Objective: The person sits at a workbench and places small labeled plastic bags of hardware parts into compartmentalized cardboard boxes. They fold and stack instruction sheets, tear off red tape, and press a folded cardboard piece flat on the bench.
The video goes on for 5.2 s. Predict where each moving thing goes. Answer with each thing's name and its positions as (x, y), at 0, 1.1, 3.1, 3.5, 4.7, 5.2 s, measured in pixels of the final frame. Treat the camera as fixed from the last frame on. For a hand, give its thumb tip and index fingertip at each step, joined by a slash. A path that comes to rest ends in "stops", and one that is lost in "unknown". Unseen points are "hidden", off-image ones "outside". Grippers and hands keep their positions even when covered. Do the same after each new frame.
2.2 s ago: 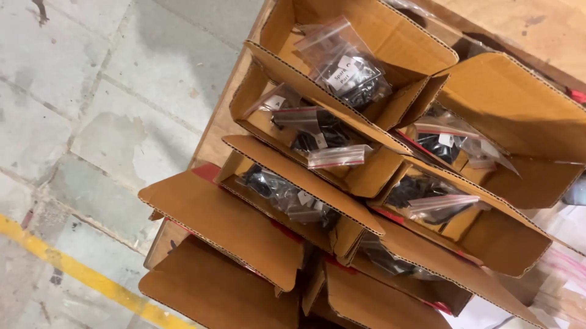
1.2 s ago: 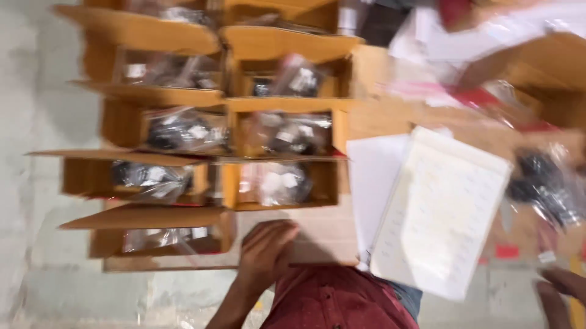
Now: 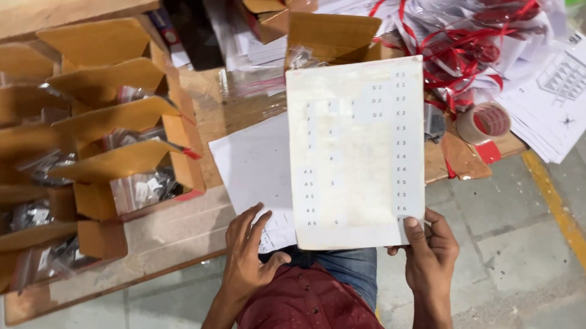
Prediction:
glossy label sheet with printed codes: (355, 154) outside hidden (510, 171) (414, 192) (284, 204)
white paper instruction sheet: (255, 178) (274, 171) (271, 175) (276, 183) (267, 201) (217, 190)
left hand: (292, 257)/(268, 213) (303, 234)/(288, 206) (292, 242)/(307, 210) (294, 228)/(299, 194) (246, 260)/(247, 250) (261, 266)/(253, 244)
right hand: (411, 220)/(408, 209) (564, 219)/(570, 220) unknown

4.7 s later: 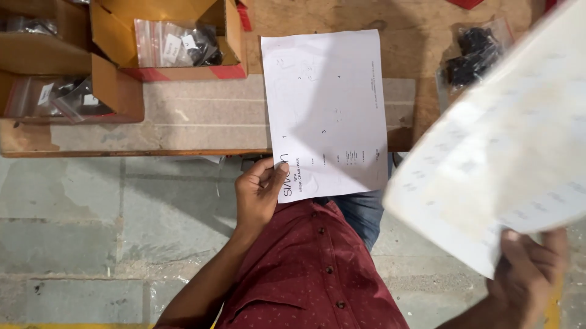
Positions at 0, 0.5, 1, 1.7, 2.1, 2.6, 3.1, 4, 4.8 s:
glossy label sheet with printed codes: (508, 151) (341, 125) (437, 204) (470, 243) (435, 265) (400, 265) (443, 274) (517, 292) (498, 262)
white paper instruction sheet: (324, 115) (272, 85) (492, 123) (384, 266) (368, 312) (348, 306) (371, 316) (409, 297) (392, 269)
red tape roll: (456, 154) (456, 154) (456, 154) (456, 154) (456, 154) (456, 154) (454, 150) (532, 119) (522, 83)
wooden drawer: hidden hidden hidden (419, 132) (417, 145) (413, 132) (396, 128) stops
left hand: (286, 168)/(287, 160) (305, 177)/(300, 154) (333, 195)/(339, 173) (318, 128)/(332, 131) (315, 146)/(329, 154) (311, 133)/(331, 137) (444, 148)/(423, 119) (537, 101)/(506, 82) (411, 159)/(415, 148)
right hand: (509, 235)/(524, 225) (394, 165)/(394, 151) (455, 217)/(459, 194) (489, 253)/(487, 230) (457, 271)/(448, 246) (422, 265)/(411, 244) (462, 285)/(450, 261) (542, 313)/(537, 285) (525, 285)/(522, 256)

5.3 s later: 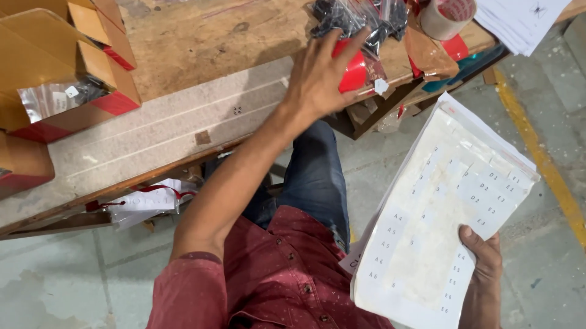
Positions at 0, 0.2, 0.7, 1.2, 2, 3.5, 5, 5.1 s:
glossy label sheet with printed codes: (438, 218) (435, 220) (431, 219) (427, 219) (420, 218) (419, 219) (415, 215) (412, 212)
white paper instruction sheet: (350, 261) (347, 262) (341, 261) (338, 261) (332, 261) (330, 259) (327, 255) (323, 242)
red tape roll: (348, 66) (347, 67) (343, 54) (334, 57) (340, 59) (339, 45) (338, 51) (337, 52)
left hand: (355, 93)/(366, 31) (350, 97)/(357, 18) (347, 85)/(344, 11) (341, 90)/(334, 21) (347, 87)/(328, 18) (347, 63)/(318, 10) (344, 82)/(310, 19) (345, 84)/(309, 20)
right hand: (461, 229)/(456, 200) (459, 231)/(454, 203) (457, 231)/(452, 208) (452, 231)/(448, 206) (445, 228)/(442, 204) (442, 228)/(437, 205) (437, 224)/(432, 206) (435, 221)/(430, 204)

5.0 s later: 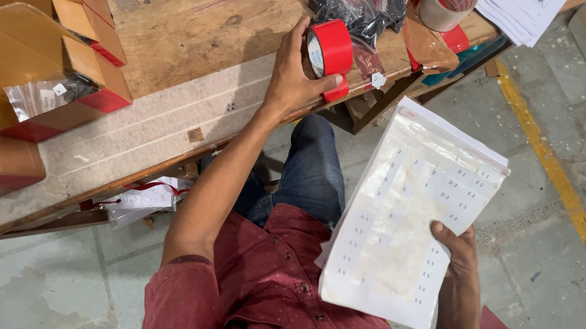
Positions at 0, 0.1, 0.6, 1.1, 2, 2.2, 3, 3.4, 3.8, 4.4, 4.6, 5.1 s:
glossy label sheet with printed codes: (412, 216) (408, 212) (401, 213) (424, 205) (367, 197) (342, 185) (328, 203) (350, 178) (318, 176) (274, 198) (287, 179) (301, 166)
white paper instruction sheet: (323, 255) (319, 242) (313, 243) (336, 226) hidden hidden (262, 217) (303, 154) hidden hidden hidden hidden
red tape roll: (330, 49) (328, 50) (323, 62) (323, 62) (323, 62) (323, 62) (352, 71) (354, 68) stops
wooden drawer: hidden hidden (286, 129) (284, 129) (321, 157) (308, 152) stops
left hand: (340, 81)/(304, 17) (341, 83)/(303, 19) (321, 99)/(282, 48) (214, 160)/(221, 164) (254, 225)/(262, 225) (245, 222)/(238, 222) (352, 95)/(364, 29) (356, 95)/(369, 27) (354, 98)/(370, 29) (352, 96)/(367, 29) (351, 97)/(364, 30) (350, 95)/(362, 29)
right hand: (434, 224)/(429, 206) (431, 221)/(427, 204) (425, 220)/(421, 205) (447, 213)/(444, 197) (401, 198)/(397, 186) (375, 194)/(374, 185) (362, 208)/(358, 195) (367, 199)/(360, 190) (342, 201)/(347, 192) (302, 220)/(307, 211) (302, 200)/(307, 192) (322, 178)/(323, 169)

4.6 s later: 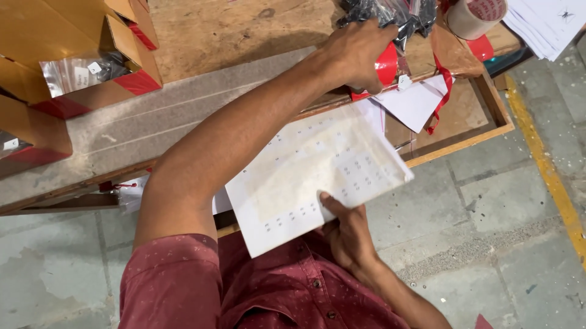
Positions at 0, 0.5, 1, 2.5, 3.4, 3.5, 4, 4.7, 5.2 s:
glossy label sheet with printed codes: (313, 176) (327, 163) (339, 160) (319, 159) (289, 153) (289, 153) (289, 153) (289, 153) hidden
red tape roll: (383, 64) (384, 62) (376, 67) (378, 71) (374, 71) (373, 68) (375, 66) (372, 63) (361, 80)
wooden drawer: (362, 146) (362, 146) (362, 146) (362, 146) (362, 146) (362, 146) (343, 160) (338, 156) (328, 144)
left hand: (371, 94)/(390, 26) (371, 92)/(388, 25) (365, 93)/(387, 27) (366, 97)/(391, 30) (362, 99)/(385, 30) (363, 98)/(384, 28) (359, 99)/(377, 25) (352, 100)/(370, 27) (351, 122)/(363, 47)
right hand: (321, 197)/(323, 189) (340, 175)/(339, 166) (355, 170)/(357, 157) (338, 165)/(358, 141) (314, 176)/(309, 171) (333, 194)/(324, 190) (352, 194)/(352, 193) (343, 190)/(343, 187) (320, 158)/(323, 159)

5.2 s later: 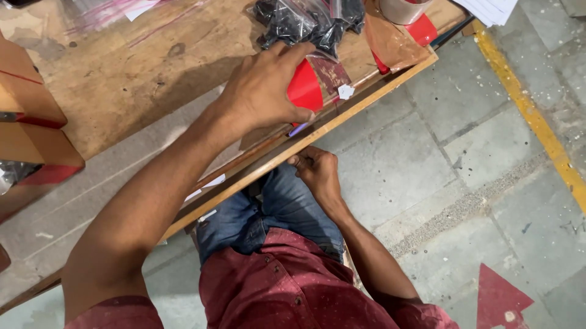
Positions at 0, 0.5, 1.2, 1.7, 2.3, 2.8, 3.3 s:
red tape roll: (302, 89) (304, 92) (303, 96) (301, 99) (308, 124) (308, 138) (306, 145)
wooden drawer: (291, 146) (296, 137) (296, 137) (296, 137) (296, 137) (296, 137) (272, 154)
red ribbon strip: (381, 64) (382, 67) (383, 86) stops
left hand: (308, 121)/(305, 42) (309, 124)/(306, 47) (308, 130)/(306, 56) (312, 126)/(307, 57) (308, 150)/(326, 110) (313, 160)/(337, 141) (310, 168)/(339, 143)
right hand: (289, 158)/(293, 157) (381, 84)/(392, 76) (407, 75)/(395, 83) (403, 88)/(418, 68) (403, 76)/(399, 68) (404, 79)/(410, 63) (332, 142)/(333, 138)

